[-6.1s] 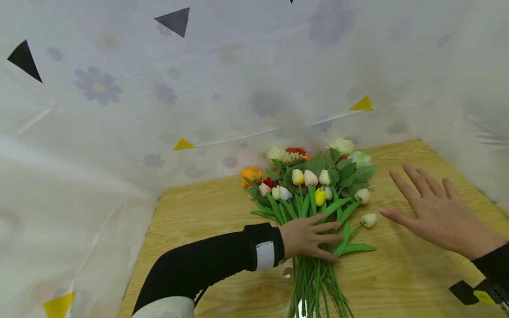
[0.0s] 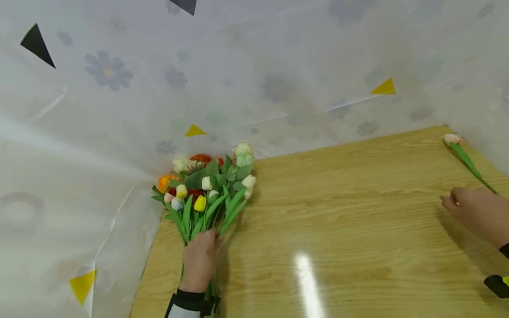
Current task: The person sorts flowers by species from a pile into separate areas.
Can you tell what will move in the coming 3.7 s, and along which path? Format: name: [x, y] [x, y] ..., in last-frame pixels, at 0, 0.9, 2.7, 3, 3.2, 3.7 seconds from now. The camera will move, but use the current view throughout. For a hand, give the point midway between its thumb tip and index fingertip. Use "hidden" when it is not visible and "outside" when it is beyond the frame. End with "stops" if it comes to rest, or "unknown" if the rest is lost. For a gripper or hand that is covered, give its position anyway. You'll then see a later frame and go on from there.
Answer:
white tulip: [228, 212] [291, 203] hidden [466, 169] stops
white tulip: [229, 221] [229, 221] [249, 210] [249, 200] [257, 186] [301, 177]
left hand: [227, 241] [300, 217] [235, 238] [241, 227] [255, 221] [316, 222]

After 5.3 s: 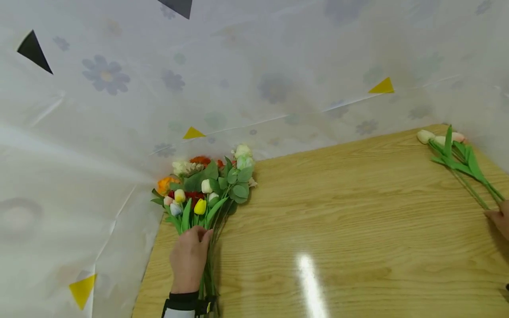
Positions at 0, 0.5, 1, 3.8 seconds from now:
left hand: [217, 234] [207, 240] [217, 233] [207, 245]

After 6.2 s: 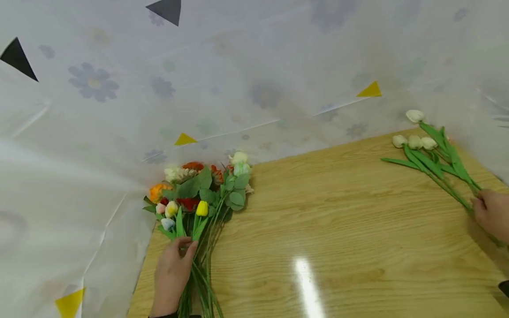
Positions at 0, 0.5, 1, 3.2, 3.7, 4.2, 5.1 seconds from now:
white tulip: [453, 161] [462, 167] stops
yellow and white tulip: [181, 232] [183, 240] [184, 219] [452, 167] stops
bright yellow tulip: [196, 237] [196, 237] [196, 237] [196, 237] [196, 237] [187, 225] [308, 214]
left hand: [200, 241] [194, 263] [195, 240] [196, 258] [185, 266] [192, 244] [320, 229]

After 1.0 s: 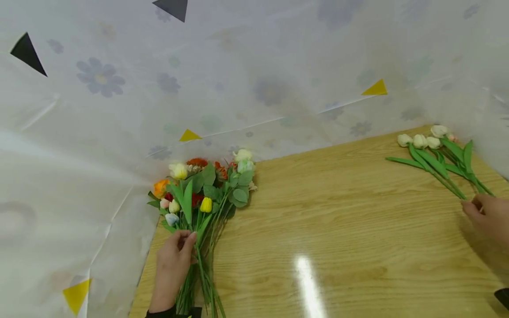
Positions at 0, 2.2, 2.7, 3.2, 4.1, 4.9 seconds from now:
yellow and white tulip: [188, 215] [457, 166] stops
bright yellow tulip: [199, 236] [199, 236] [199, 236] [191, 220] [312, 211] hidden
left hand: [199, 235] [200, 254] [188, 261] [195, 240] [323, 226] [256, 229]

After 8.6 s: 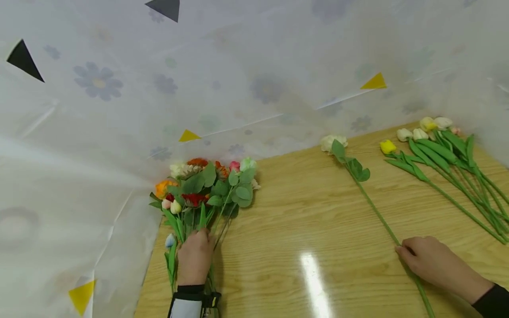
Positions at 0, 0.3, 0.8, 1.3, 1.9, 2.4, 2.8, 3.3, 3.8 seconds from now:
pale green rose: [224, 208] [223, 211] [216, 204] [290, 203] [342, 213] [359, 210] stops
beige sunflower: [228, 223] [228, 223] [228, 223] [228, 223] [228, 223] [228, 223] [227, 223] [258, 208] [302, 207]
left hand: [215, 237] [222, 242] [223, 223] [302, 224] [305, 225] [226, 236] [224, 248] [268, 225] [316, 228]
right hand: [405, 257] [408, 259] [401, 247] [328, 255] [366, 256] [386, 250] [386, 252] [343, 249] [317, 261]

